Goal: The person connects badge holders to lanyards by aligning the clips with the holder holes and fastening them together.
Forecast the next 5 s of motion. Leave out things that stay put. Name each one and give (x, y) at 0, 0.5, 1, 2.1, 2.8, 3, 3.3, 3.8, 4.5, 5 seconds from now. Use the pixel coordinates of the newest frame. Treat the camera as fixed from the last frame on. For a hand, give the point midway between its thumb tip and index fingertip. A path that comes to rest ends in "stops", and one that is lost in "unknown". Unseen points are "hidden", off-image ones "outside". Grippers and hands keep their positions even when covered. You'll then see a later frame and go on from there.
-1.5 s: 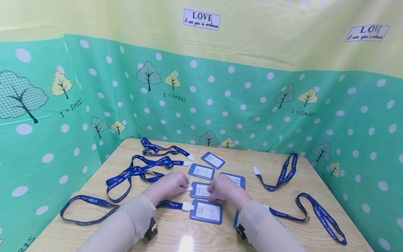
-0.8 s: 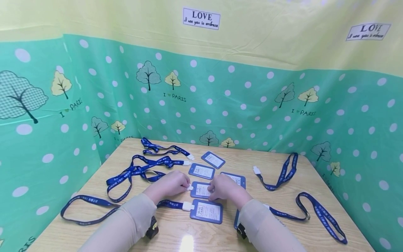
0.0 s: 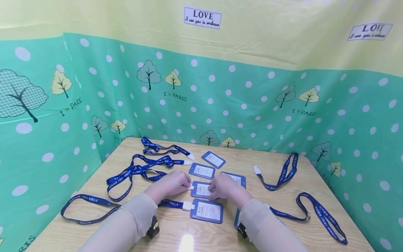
left hand: (187, 191) (188, 190) (187, 191) (187, 191) (187, 193) (188, 195) (187, 195) (189, 194) (194, 163) (192, 147)
right hand: (205, 197) (205, 197) (205, 197) (205, 197) (206, 197) (208, 198) (207, 198) (208, 196) (214, 158) (224, 137)

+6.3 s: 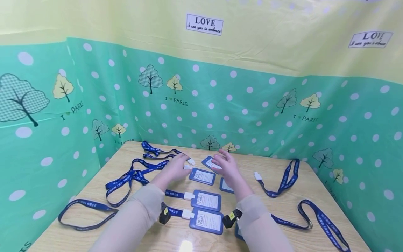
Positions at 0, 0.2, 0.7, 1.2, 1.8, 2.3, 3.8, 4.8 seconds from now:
left hand: (188, 164) (187, 167) (187, 174) (186, 175) (185, 176) (183, 178) (179, 184) (179, 184)
right hand: (215, 153) (213, 156) (209, 162) (208, 163) (207, 165) (203, 171) (201, 176) (203, 162)

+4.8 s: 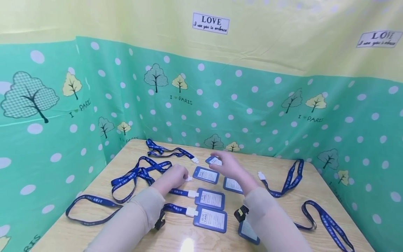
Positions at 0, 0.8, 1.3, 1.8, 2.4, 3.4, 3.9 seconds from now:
blue badge holder: (206, 175) (206, 175) (206, 175) (205, 175) (206, 176) (209, 180) (210, 183)
right hand: (207, 161) (204, 172) (205, 176) (206, 179) (207, 179) (211, 185) (211, 187)

